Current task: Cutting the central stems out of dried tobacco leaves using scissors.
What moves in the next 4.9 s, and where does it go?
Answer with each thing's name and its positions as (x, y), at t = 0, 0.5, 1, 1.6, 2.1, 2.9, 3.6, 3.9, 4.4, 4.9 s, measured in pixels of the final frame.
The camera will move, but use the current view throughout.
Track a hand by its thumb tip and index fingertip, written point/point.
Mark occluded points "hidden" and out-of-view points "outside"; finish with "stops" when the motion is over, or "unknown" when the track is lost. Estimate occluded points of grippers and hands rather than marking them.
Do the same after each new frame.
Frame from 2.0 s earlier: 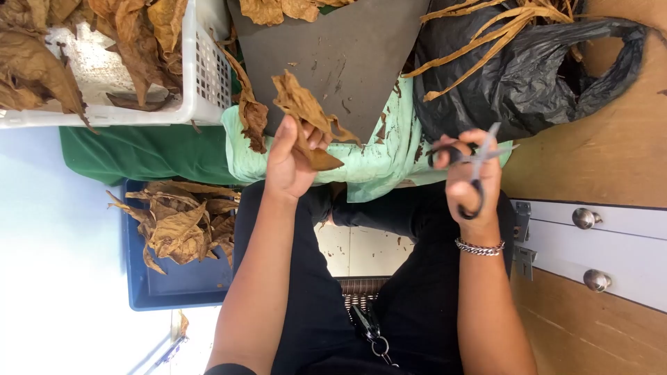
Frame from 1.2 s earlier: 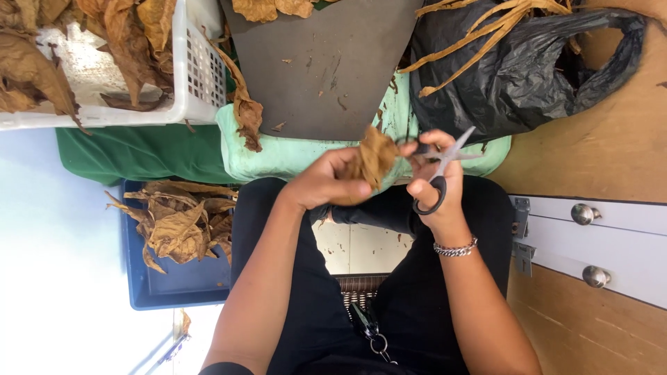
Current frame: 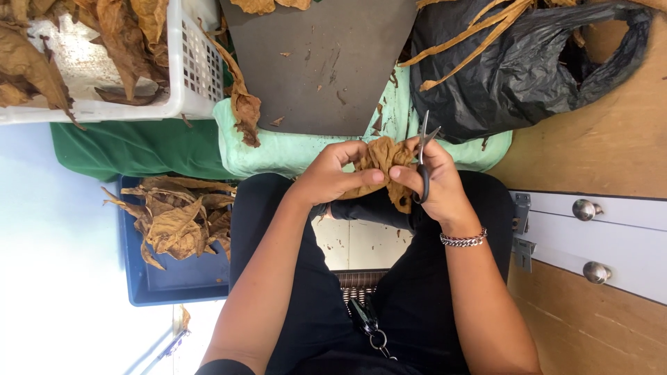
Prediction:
black-handled scissors: (422, 156) (420, 161) (429, 154) (450, 156) (456, 184) (444, 157) (446, 159) (450, 157) (449, 157) (441, 159)
curled dried tobacco leaf: (384, 165) (385, 162) (385, 153) (370, 130) (358, 121) (383, 146) (384, 151) (380, 150) (383, 147) (378, 144)
left hand: (386, 177)/(374, 171) (384, 164)/(377, 163) (393, 164)/(383, 161) (364, 135)/(363, 132) (349, 126)/(349, 115) (397, 162)/(383, 143) (391, 163)/(385, 148) (383, 154)/(383, 148) (368, 149)/(369, 151) (377, 150)/(373, 140)
right hand: (390, 170)/(403, 152) (385, 174)/(393, 155) (395, 159)/(412, 143) (412, 161)/(434, 129) (410, 176)/(442, 161) (410, 153)/(439, 142) (413, 153)/(444, 142) (416, 150)/(448, 140) (414, 149)/(446, 140) (409, 150)/(442, 144)

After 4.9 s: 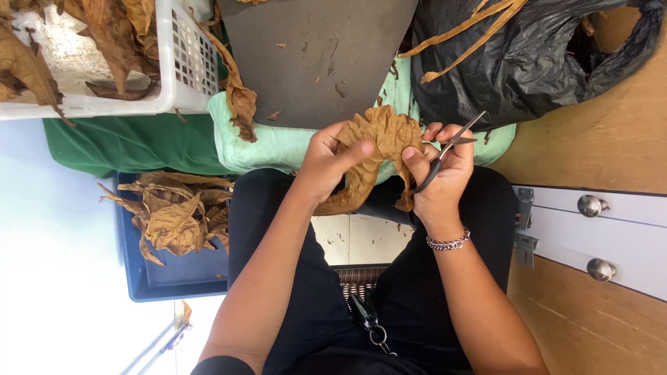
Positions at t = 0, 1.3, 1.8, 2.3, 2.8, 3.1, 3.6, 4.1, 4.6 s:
black-handled scissors: (443, 154) (384, 187) (397, 184) (392, 180) (394, 175) (396, 175) (399, 173) (397, 169) (399, 165)
curled dried tobacco leaf: (377, 139) (365, 109) (373, 126) (373, 126) (376, 133) (378, 132) (381, 131) (377, 131) (373, 138)
left hand: (377, 145)/(372, 135) (362, 112)/(352, 92) (378, 130)/(372, 106) (372, 128)/(368, 106) (383, 133)/(381, 108) (384, 132)/(383, 110) (389, 132)/(384, 112) (386, 138)/(381, 110) (388, 136)/(386, 133)
right hand: (410, 145)/(443, 138) (352, 197)/(387, 191) (370, 198)/(398, 187) (368, 192)/(394, 181) (370, 188)/(397, 181) (367, 187)/(392, 184) (374, 181)/(387, 177) (372, 182)/(388, 175) (375, 174)/(386, 158)

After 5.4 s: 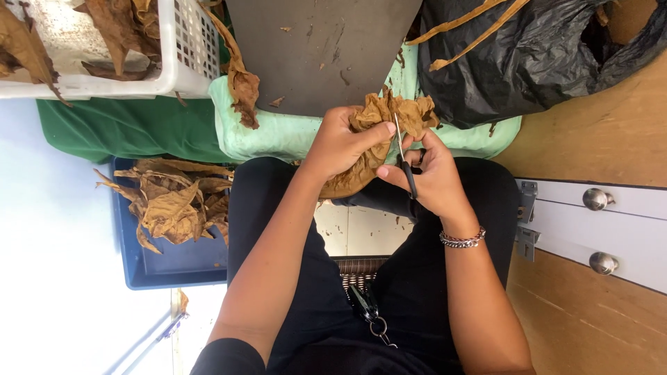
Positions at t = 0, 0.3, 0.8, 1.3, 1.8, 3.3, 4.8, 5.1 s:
black-handled scissors: (404, 161) (406, 161) (409, 161) (410, 162) (411, 162) (412, 155) (419, 50) (435, 109)
curled dried tobacco leaf: (377, 127) (379, 126) (383, 128) (383, 131) (385, 134) (378, 155) (350, 127) (357, 135)
left hand: (400, 120)/(387, 132) (406, 123)/(388, 138) (407, 126)/(389, 141) (409, 139)/(398, 147) (409, 146)/(399, 149) (403, 159)/(388, 163) (368, 113)/(357, 75) (375, 124)/(371, 94)
right hand: (379, 173)/(404, 150) (377, 171)/(400, 146) (382, 174)/(407, 145) (381, 173)/(403, 133) (385, 172)/(404, 130) (385, 170)/(398, 127) (416, 22)/(376, 43) (455, 113)/(389, 95)

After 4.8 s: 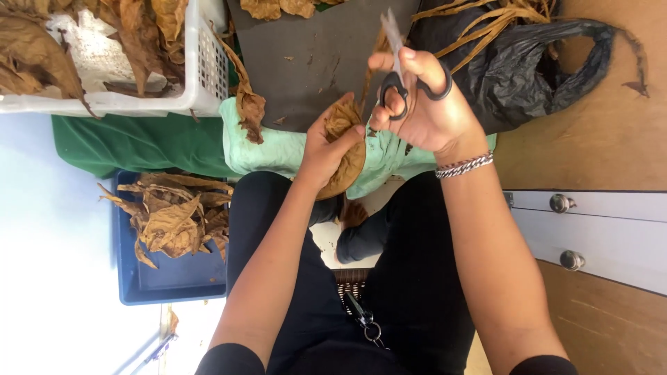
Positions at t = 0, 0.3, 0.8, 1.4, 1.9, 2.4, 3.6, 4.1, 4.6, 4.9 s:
black-handled scissors: (404, 73) (419, 122) (410, 171) (413, 176) (394, 168) (396, 170) (390, 155) (396, 153) (387, 170) (372, 181)
curled dried tobacco leaf: (346, 141) (351, 147) (357, 145) (353, 158) (338, 149) (357, 156) (364, 76) (368, 74) (333, 78) (326, 77)
left hand: (362, 127)/(352, 96) (368, 137)/(363, 112) (375, 139)/(352, 84) (365, 130)/(363, 125) (334, 112)/(334, 110) (368, 131)/(364, 127) (375, 139)/(373, 140) (378, 146)/(376, 145) (357, 136)/(358, 138) (352, 132)/(351, 135)
right hand: (402, 52)/(370, 68) (436, 125)/(380, 111) (388, 189)/(397, 136) (394, 189)/(401, 156) (381, 174)/(398, 162) (371, 178)/(381, 163) (360, 162)/(377, 147) (369, 156)/(386, 140) (367, 173)/(391, 177) (351, 190)/(373, 192)

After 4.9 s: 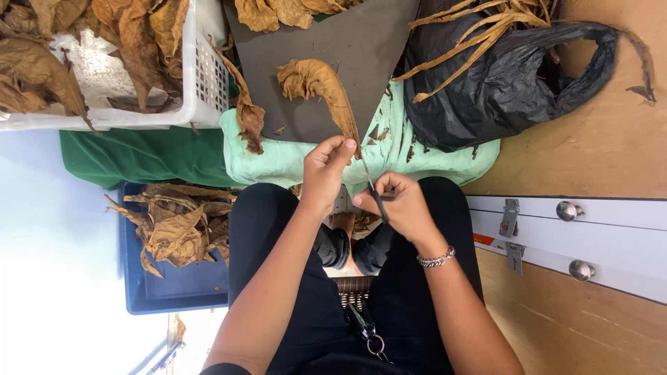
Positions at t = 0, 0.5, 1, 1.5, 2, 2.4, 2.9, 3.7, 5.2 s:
black-handled scissors: (373, 190) (368, 190) (368, 190) (349, 187) (362, 183) (364, 183) (368, 180) (373, 179) (376, 178)
curled dried tobacco leaf: (325, 86) (330, 78) (333, 71) (317, 64) (320, 81) (322, 82) (324, 84) (324, 92) (330, 101)
left hand: (352, 141)/(352, 143) (357, 142)/(353, 141) (360, 146)/(363, 144) (338, 135)/(343, 135) (344, 138)/(347, 138) (349, 137)/(349, 137) (357, 140)/(355, 139) (363, 149)/(358, 150) (358, 146)/(356, 160)
right hand: (352, 199)/(374, 200) (351, 192)/(372, 202) (355, 193)/(372, 204) (354, 201)/(346, 191) (358, 194)/(355, 198) (355, 198)/(356, 199) (360, 190)/(361, 197) (365, 191)/(369, 200) (368, 191)/(376, 201)

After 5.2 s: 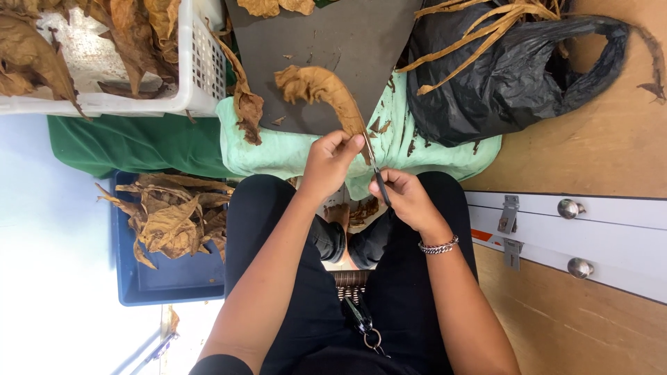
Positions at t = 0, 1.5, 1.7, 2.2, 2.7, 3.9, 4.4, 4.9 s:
curled dried tobacco leaf: (331, 91) (330, 109) (329, 113) (335, 116) (325, 120) (333, 124) stops
left hand: (359, 138)/(357, 153) (361, 139)/(355, 154) (363, 143)/(359, 157) (371, 143)/(364, 161) (363, 138)/(354, 160) (364, 143)/(350, 167) (369, 152)/(368, 161) (367, 140)/(355, 165)

